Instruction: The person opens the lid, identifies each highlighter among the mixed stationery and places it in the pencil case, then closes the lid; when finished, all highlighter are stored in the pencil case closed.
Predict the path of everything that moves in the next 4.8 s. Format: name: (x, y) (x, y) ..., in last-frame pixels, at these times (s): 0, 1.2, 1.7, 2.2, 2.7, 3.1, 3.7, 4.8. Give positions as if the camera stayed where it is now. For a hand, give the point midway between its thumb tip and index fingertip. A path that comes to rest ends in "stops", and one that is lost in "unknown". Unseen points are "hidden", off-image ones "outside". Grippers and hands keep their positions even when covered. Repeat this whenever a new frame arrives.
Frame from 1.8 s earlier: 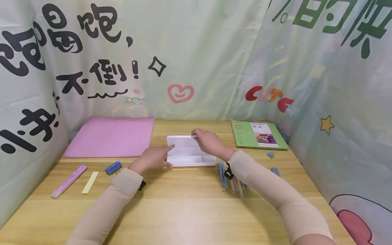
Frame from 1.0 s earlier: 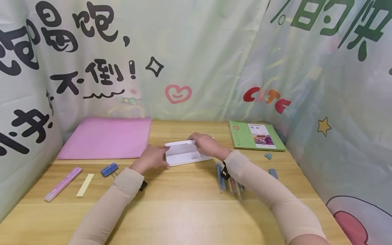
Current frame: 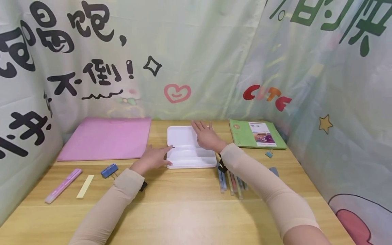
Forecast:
blue highlighter: (220, 180) (220, 176) (220, 177) (220, 168) (192, 150) (190, 155) stops
right hand: (198, 129) (224, 178) (223, 177) (224, 170) (198, 152) (195, 156) (201, 156) (227, 180)

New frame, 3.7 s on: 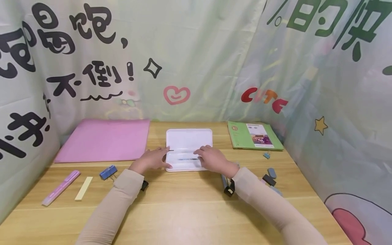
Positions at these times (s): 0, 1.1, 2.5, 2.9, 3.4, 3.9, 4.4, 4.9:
blue highlighter: (224, 180) (222, 174) (190, 158) stops
yellow highlighter: (230, 186) (230, 186) (230, 186) (230, 186) (230, 186) (226, 178) (206, 154) (191, 153)
right hand: (201, 157) (227, 181) (199, 157) (215, 158) (228, 174) (227, 175) (213, 157) (198, 153)

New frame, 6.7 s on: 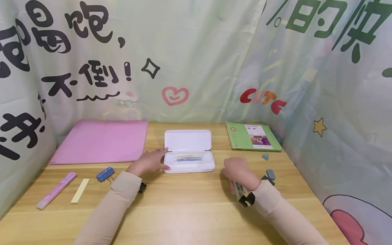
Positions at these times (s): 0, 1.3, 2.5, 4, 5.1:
pink highlighter: (232, 184) (211, 159) (187, 154) stops
pale yellow-green highlighter: (236, 191) hidden hidden (236, 187) (215, 163)
right hand: (229, 173) (217, 161) (194, 154) (238, 179) (219, 165)

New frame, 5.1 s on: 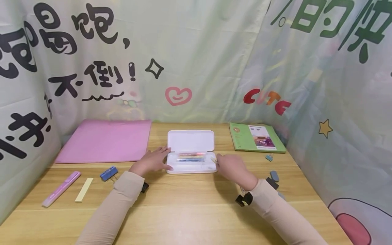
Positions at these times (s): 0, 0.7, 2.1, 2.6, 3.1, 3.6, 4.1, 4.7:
pale yellow-green highlighter: (217, 163) (191, 159) stops
light blue highlighter: hidden hidden (238, 176) (236, 173) (227, 164) (201, 154) (190, 155) (190, 156)
right hand: (222, 166) (195, 158) (241, 177) (240, 176) (231, 168) (209, 157) (200, 155) (202, 157)

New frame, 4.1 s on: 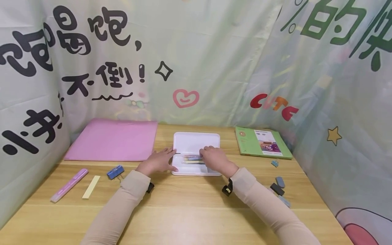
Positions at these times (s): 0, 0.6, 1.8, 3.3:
gray-green highlighter: hidden hidden (247, 179) (195, 157)
right hand: (206, 158) (208, 159) (250, 182) (203, 155)

